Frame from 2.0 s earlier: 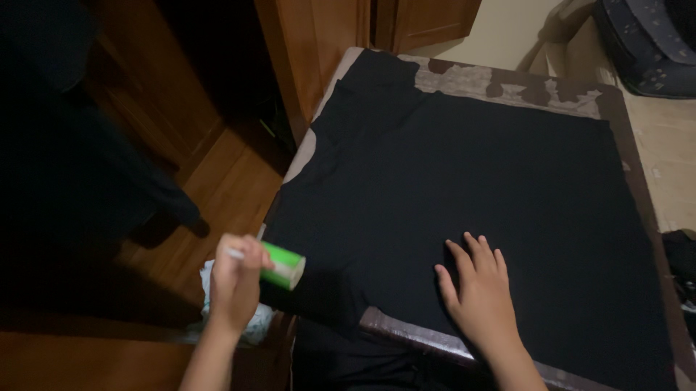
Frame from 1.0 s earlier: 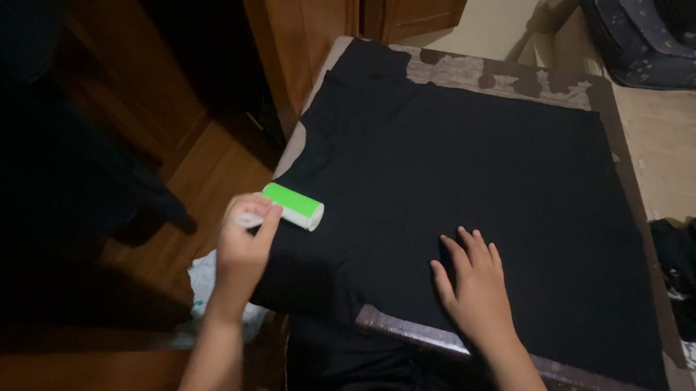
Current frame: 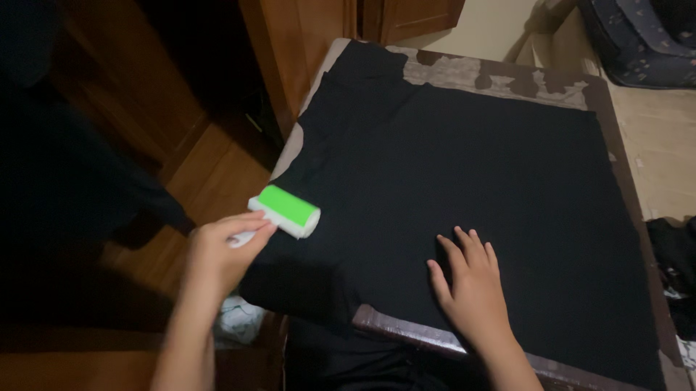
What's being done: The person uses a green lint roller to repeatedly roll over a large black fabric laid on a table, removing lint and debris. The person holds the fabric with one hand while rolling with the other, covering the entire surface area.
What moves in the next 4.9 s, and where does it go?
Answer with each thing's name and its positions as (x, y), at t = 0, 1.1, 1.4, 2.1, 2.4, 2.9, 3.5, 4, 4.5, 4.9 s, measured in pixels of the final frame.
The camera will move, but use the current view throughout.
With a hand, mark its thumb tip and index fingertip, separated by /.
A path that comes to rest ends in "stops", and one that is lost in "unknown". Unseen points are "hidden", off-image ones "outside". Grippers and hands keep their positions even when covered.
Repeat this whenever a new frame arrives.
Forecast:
green lint roller with white handle: (282, 214) (313, 283) (305, 294) (374, 208) (333, 252) (404, 201) (345, 249) (364, 247) (435, 229) (410, 263)
left hand: (270, 229)/(266, 219) (295, 318)/(299, 305) (293, 326)/(293, 313) (363, 230)/(362, 223) (317, 276)/(315, 264) (389, 218)/(388, 200) (328, 276)/(327, 265) (340, 266)/(340, 260) (407, 240)/(413, 231) (378, 269)/(389, 256)
right hand: (432, 264)/(445, 238) (432, 261)/(443, 233) (431, 261)/(443, 234) (458, 276)/(473, 241) (543, 297)/(566, 266) (570, 304)/(595, 284) (540, 308)/(549, 284) (465, 300)/(466, 281) (479, 312)/(477, 307) (473, 307)/(477, 288)

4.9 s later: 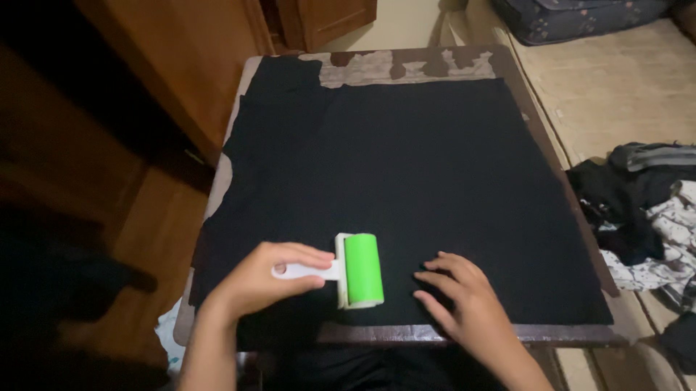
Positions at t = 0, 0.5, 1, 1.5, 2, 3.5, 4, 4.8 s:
green lint roller with white handle: (350, 270) (341, 284) (425, 282) (330, 291) (494, 269) (489, 254) (512, 235) (533, 269)
left hand: (319, 284)/(330, 268) (307, 299)/(316, 283) (392, 293)/(402, 279) (299, 306)/(309, 284) (469, 287)/(473, 275) (454, 277)/(479, 233) (466, 281)/(452, 226) (389, 278)/(366, 242)
right hand: (422, 297)/(422, 277) (424, 283)/(425, 275) (511, 272)/(502, 267) (553, 268)/(550, 266) (540, 285)/(564, 259) (452, 309)/(469, 261) (498, 266)/(497, 245) (538, 287)/(567, 270)

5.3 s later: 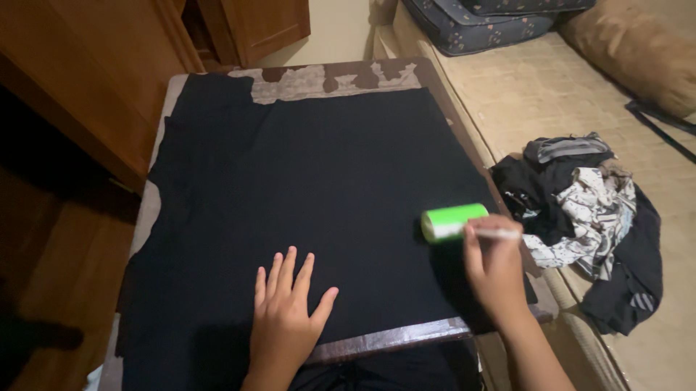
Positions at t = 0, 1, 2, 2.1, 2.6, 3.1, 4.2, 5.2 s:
green lint roller with white handle: (459, 224) (464, 171) (478, 203) (470, 186) (500, 264) (481, 258) (457, 255) (419, 275)
left hand: (334, 291)/(309, 258) (330, 292)/(306, 255) (331, 293)/(306, 255) (334, 294)/(308, 254) (334, 292)/(308, 255) (336, 292)/(309, 254) (176, 303)/(143, 282) (158, 302)/(124, 287)
right hand: (468, 232)/(485, 222) (471, 169)/(489, 167) (488, 203)/(507, 202) (478, 179)/(497, 179) (514, 276)/(532, 270) (512, 258)/(521, 235) (500, 237)/(503, 243) (450, 267)/(449, 256)

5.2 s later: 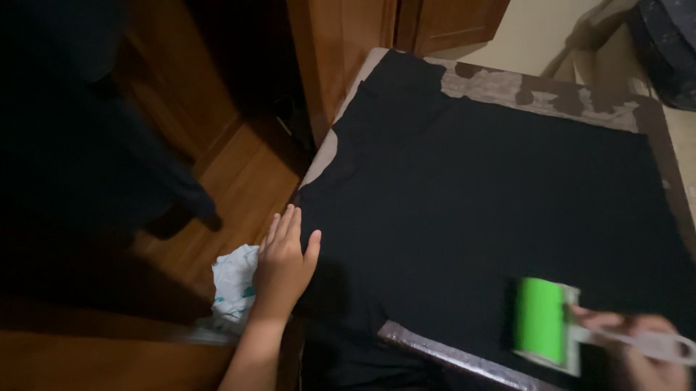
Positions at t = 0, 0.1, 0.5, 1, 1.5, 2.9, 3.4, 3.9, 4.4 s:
green lint roller with white handle: (556, 327) (587, 338) (493, 304) (456, 295) (550, 329) (532, 322) (391, 277) (474, 301) (500, 311)
left hand: (316, 233)/(296, 210) (315, 232)/(293, 209) (305, 232)/(291, 206) (309, 194)/(300, 187) (307, 195)/(299, 185) (344, 252)/(331, 223) (335, 247)/(331, 226) stops
right hand: (602, 338)/(609, 326) (628, 350)/(637, 340) (536, 316)/(544, 306) (495, 311)/(502, 300) (618, 331)/(619, 329) (592, 334)/(592, 329) (427, 278)/(427, 272) (526, 311)/(526, 306) (550, 328)/(557, 324)

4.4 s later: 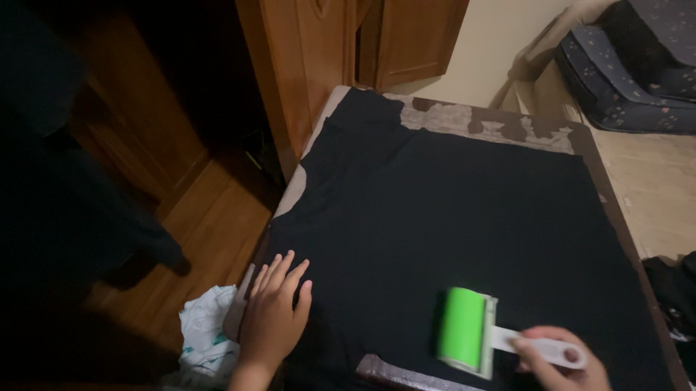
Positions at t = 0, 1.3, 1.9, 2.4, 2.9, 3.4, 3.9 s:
green lint roller with white handle: (476, 333) (497, 332) (336, 326) (413, 333) (404, 317) (425, 302) (427, 307)
left hand: (308, 282)/(303, 263) (304, 288)/(302, 270) (277, 288)/(275, 272) (267, 288)/(265, 272) (309, 295)/(309, 276) (352, 255)/(345, 234) (387, 185)/(367, 162)
right hand: (524, 345)/(529, 341) (548, 337)/(548, 332) (369, 321)/(373, 316) (455, 328)/(460, 324) (439, 307)/(458, 286) (453, 295)/(476, 283) (445, 204)/(460, 179)

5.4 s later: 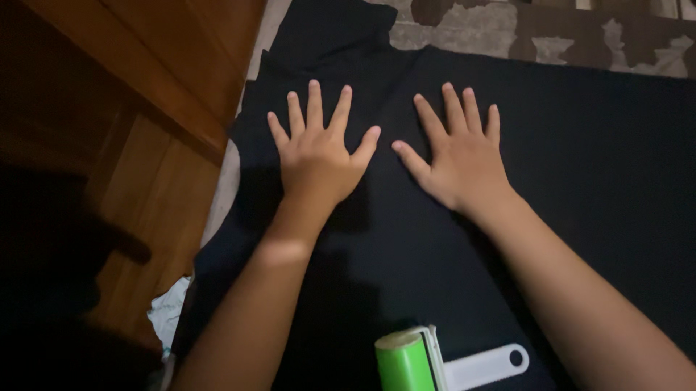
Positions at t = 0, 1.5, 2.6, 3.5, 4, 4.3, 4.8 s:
green lint roller with white handle: (424, 365) (440, 315) outside outside outside outside outside
black T-shirt: (435, 223) (438, 194) stops
left hand: (375, 135)/(345, 89) (309, 374)/(268, 337) outside outside outside outside outside
right hand: (398, 147)/(422, 96) (490, 347)/(481, 313) outside outside/(437, 388) outside outside outside

